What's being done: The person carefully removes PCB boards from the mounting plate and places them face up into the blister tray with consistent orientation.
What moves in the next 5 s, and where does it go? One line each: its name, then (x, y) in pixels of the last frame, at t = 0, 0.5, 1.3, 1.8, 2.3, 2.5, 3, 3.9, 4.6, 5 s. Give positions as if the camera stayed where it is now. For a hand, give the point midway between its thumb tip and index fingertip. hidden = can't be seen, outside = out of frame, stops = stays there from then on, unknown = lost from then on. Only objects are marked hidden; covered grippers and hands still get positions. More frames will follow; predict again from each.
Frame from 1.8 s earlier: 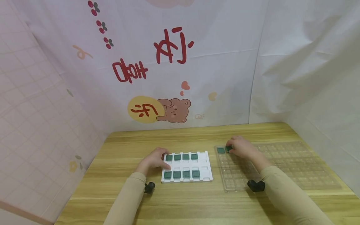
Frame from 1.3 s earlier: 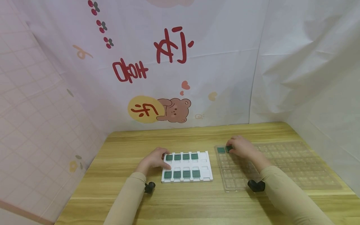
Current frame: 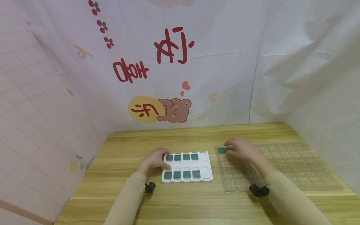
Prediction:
right hand: (227, 150) (223, 147) (216, 147) (207, 150) (201, 151) (199, 151) (197, 154) (194, 158) stops

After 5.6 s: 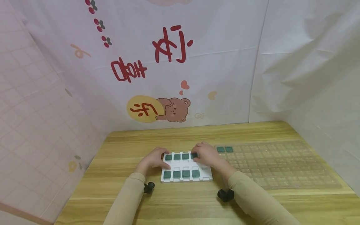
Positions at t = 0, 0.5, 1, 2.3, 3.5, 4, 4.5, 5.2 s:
green square PCB board: (194, 156) (194, 156) (193, 157) (199, 154) (220, 149) (230, 147) (235, 144) (237, 145)
right hand: (193, 158) (193, 158) (192, 158) (198, 156) (220, 152) (230, 149) (236, 146) (238, 147)

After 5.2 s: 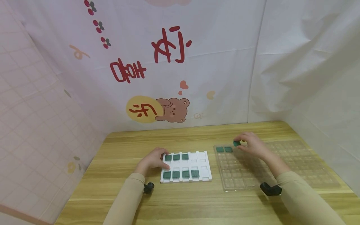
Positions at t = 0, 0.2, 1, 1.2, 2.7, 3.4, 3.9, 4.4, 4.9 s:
right hand: (237, 145) (238, 145) (237, 149) (238, 149) (237, 149) (237, 149) (237, 148) (233, 146) (227, 147)

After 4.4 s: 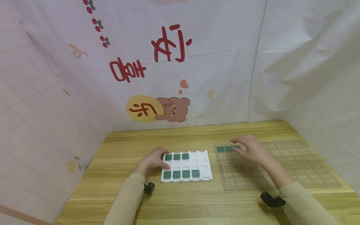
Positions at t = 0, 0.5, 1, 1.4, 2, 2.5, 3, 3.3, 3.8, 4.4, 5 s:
right hand: (234, 146) (228, 147) (217, 152) (209, 159) (200, 169) (198, 172) (197, 174) stops

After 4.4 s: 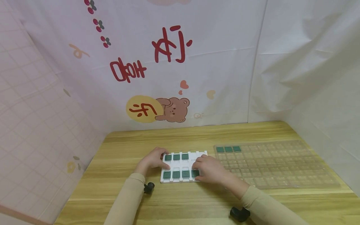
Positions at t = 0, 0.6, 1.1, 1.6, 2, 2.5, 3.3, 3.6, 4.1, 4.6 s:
green square PCB board: (195, 173) (195, 173) (195, 173) (195, 173) (195, 171) (198, 168) (211, 161) (215, 158) (220, 155) (222, 153)
right hand: (195, 176) (195, 175) (195, 175) (195, 176) (196, 174) (199, 171) (211, 163) (215, 160) (220, 156) (223, 155)

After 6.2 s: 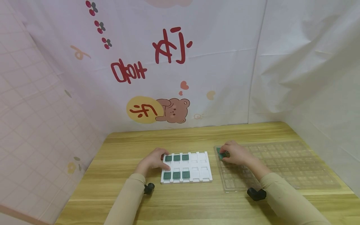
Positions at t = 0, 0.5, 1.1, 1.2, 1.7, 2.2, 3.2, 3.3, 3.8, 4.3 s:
right hand: (223, 157) (223, 158) (223, 158) (223, 157) (220, 156) (211, 154) (196, 158) (195, 158) (188, 157) (186, 158)

